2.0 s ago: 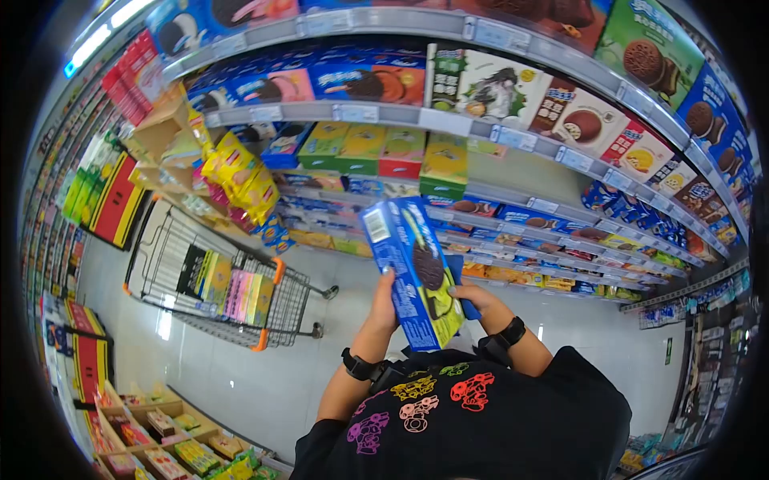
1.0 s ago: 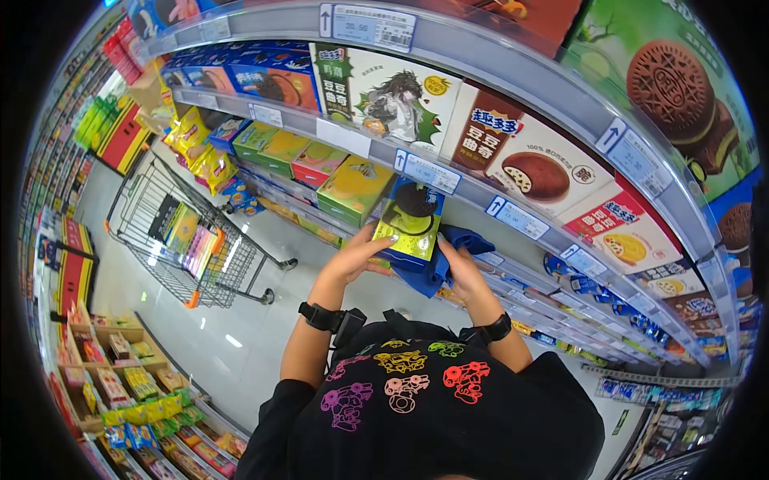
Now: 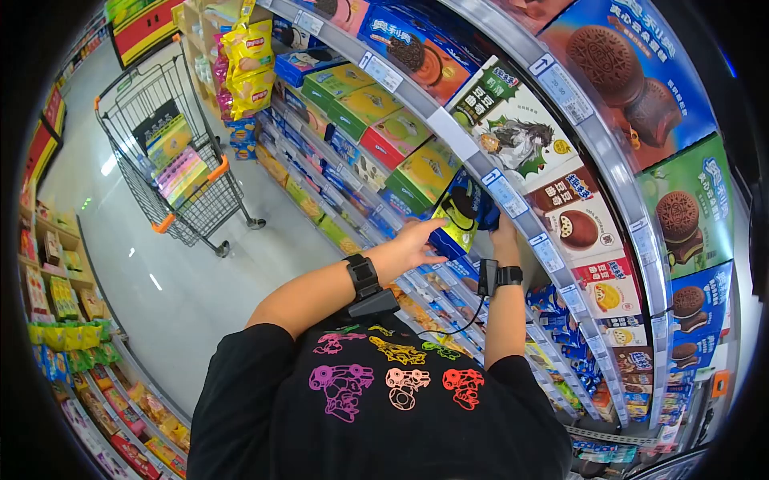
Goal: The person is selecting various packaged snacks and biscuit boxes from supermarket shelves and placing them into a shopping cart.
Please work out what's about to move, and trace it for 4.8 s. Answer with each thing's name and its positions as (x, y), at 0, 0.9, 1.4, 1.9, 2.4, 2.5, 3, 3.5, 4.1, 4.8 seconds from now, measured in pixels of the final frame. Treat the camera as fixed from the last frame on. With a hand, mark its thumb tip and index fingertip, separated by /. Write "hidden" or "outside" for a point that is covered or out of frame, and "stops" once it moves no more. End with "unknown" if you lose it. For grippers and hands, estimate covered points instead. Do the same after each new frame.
blue and lime Oreo box: (458, 216) (452, 197) stops
blue cloth: (489, 214) (471, 280) (243, 207) (177, 172) (191, 168) (190, 166) (181, 160) (115, 110) (145, 173) (348, 320)
light green Oreo box: (189, 184) (189, 184) (189, 184) (189, 184) (183, 189) (184, 190) (181, 188) (131, 136) (130, 229) (335, 350)
left hand: (445, 223)/(439, 222) (394, 227)/(400, 235) (222, 204)/(229, 208) (156, 194)/(158, 196) (166, 183)/(164, 197) (168, 184)/(167, 198) (171, 183)/(174, 195) (117, 159)/(134, 150) (93, 240)/(101, 217) (296, 336)/(316, 325)
right hand: (499, 203)/(505, 195) (441, 277)/(452, 270) (233, 228)/(231, 213) (181, 169)/(182, 170) (196, 162)/(198, 166) (194, 163)/(196, 166) (181, 149)/(189, 151) (122, 104)/(123, 96) (138, 163)/(143, 147) (352, 316)/(345, 303)

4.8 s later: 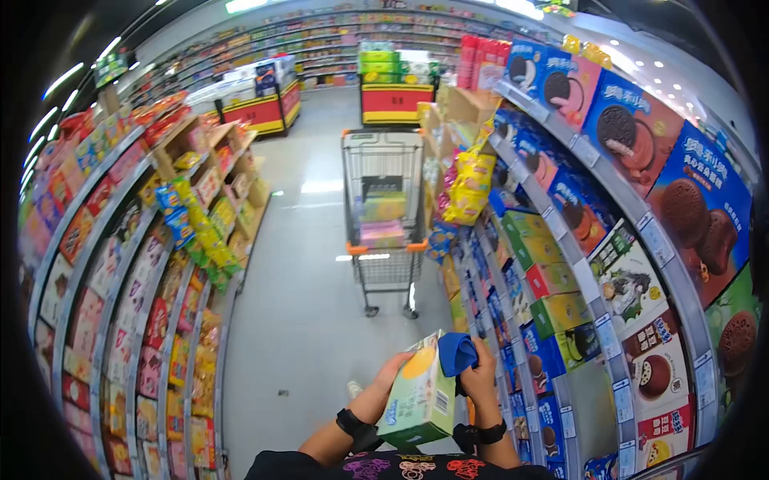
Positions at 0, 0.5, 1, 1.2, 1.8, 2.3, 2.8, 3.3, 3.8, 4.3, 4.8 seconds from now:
blue cloth: (457, 354) (352, 473) outside outside outside (482, 458) (520, 407) (505, 387) (431, 306) (375, 297) (313, 285)
light green Oreo box: (419, 392) (344, 461) outside outside outside (402, 448) (470, 401) (479, 416) (409, 359) (392, 332) (389, 315)
left hand: (409, 353)/(427, 358) (304, 434)/(327, 430) (235, 477)/(247, 469) outside/(229, 475) outside (450, 452)/(452, 435) (490, 420)/(488, 397) (487, 425)/(509, 387) (402, 340)/(415, 312) (360, 298)/(364, 286) (346, 306)/(325, 289)
right hand: (461, 353)/(463, 341) (363, 477)/(349, 458) outside outside outside (472, 470)/(481, 448) (525, 412)/(530, 386) (503, 397)/(495, 375) (443, 319)/(436, 305) (392, 333)/(396, 318) (382, 322)/(388, 303)

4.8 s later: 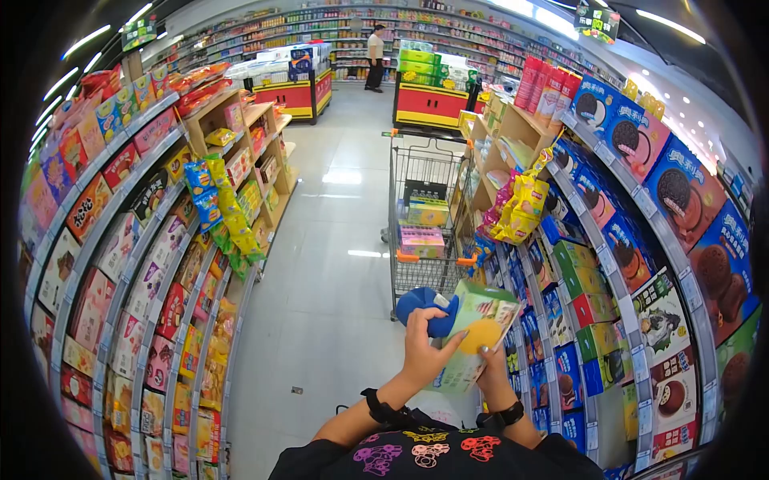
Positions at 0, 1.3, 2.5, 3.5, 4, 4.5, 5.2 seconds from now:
blue cloth: (427, 311) hidden (528, 354) (497, 371) (486, 332) (484, 333) (475, 316)
light green Oreo box: (473, 337) (445, 355) (547, 346) (536, 341) (524, 320) (518, 303) (526, 307)
left hand: (462, 334)/(442, 317) (419, 340)/(444, 331) (524, 358)/(525, 367) (508, 350)/(505, 362) (506, 323)/(507, 329) (493, 315)/(490, 317) (517, 362)/(522, 352)
right hand: (480, 347)/(479, 327) (451, 377)/(477, 355) (526, 369)/(540, 348) (541, 348)/(539, 335) (522, 342)/(522, 316) (523, 328)/(520, 303) (510, 327)/(503, 308)

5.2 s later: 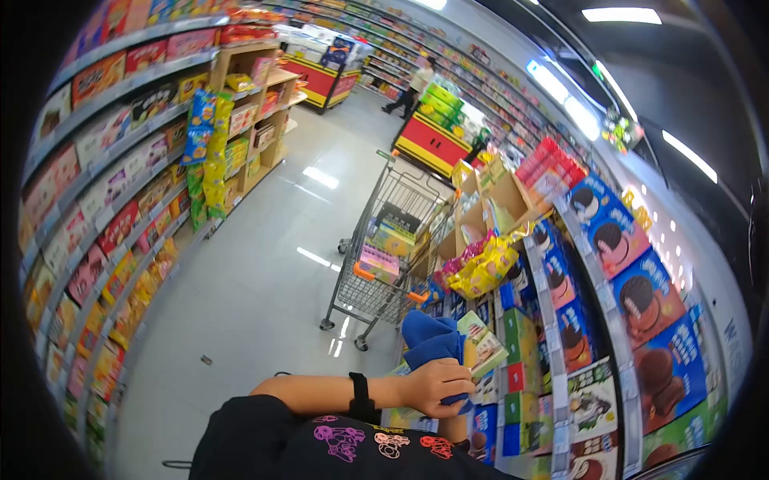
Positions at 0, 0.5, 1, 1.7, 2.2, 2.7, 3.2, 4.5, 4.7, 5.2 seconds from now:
blue cloth: (433, 344) (444, 400) (451, 471) outside outside (452, 433) (402, 310) (402, 255) (419, 224) (394, 218)
light green Oreo box: (473, 354) (454, 409) (496, 479) outside (526, 470) (529, 467) hidden hidden hidden hidden
pink Oreo box: (376, 269) (376, 269) (376, 269) (376, 269) (376, 269) (376, 269) (376, 269) (386, 253) (400, 220) (391, 192)
left hand: (461, 399)/(469, 390) (447, 379)/(453, 363) (468, 476)/(487, 459) outside/(507, 475) (516, 473)/(517, 469) (471, 411)/(472, 420) (401, 285)/(400, 288) (383, 251)/(374, 248) (392, 225)/(389, 224) (347, 200)/(345, 204)
right hand: (455, 367)/(451, 349) (470, 421)/(458, 407) outside/(510, 473) outside outside/(516, 478) (466, 438)/(454, 428) (400, 305)/(402, 301) (405, 251)/(404, 255) (426, 222)/(434, 222) (409, 217)/(424, 195)

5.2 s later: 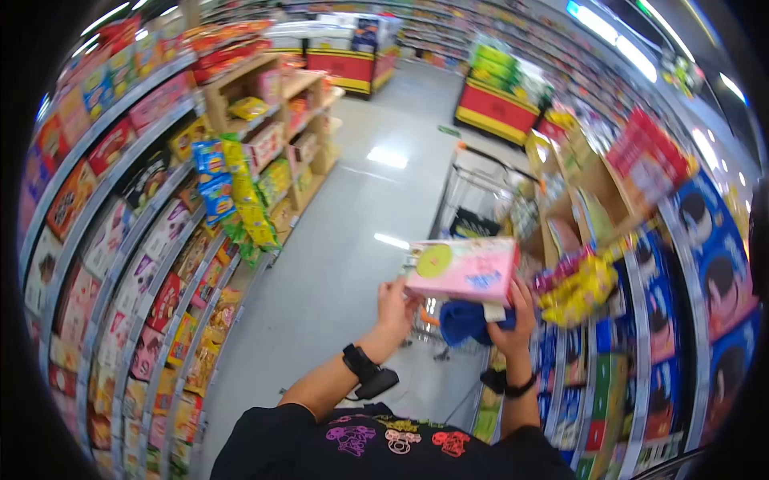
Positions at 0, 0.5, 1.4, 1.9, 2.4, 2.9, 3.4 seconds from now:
blue cloth: (469, 322) (563, 329) (526, 403) (535, 391) (541, 340) (526, 330) (468, 430)
pink Oreo box: (463, 269) (494, 286) (499, 371) (510, 361) (511, 361) (473, 380) (378, 423)
left hand: (401, 277)/(402, 279) (432, 292)/(435, 288) (480, 355)/(488, 350) (491, 354)/(492, 344) (495, 360)/(490, 332) (462, 380)/(454, 344) (428, 430)/(436, 403)
right hand: (491, 311)/(512, 282) (571, 322)/(588, 300) (523, 387)/(506, 366) (531, 378)/(525, 360) (538, 354)/(552, 333) (510, 349)/(515, 340) (484, 441)/(486, 425)

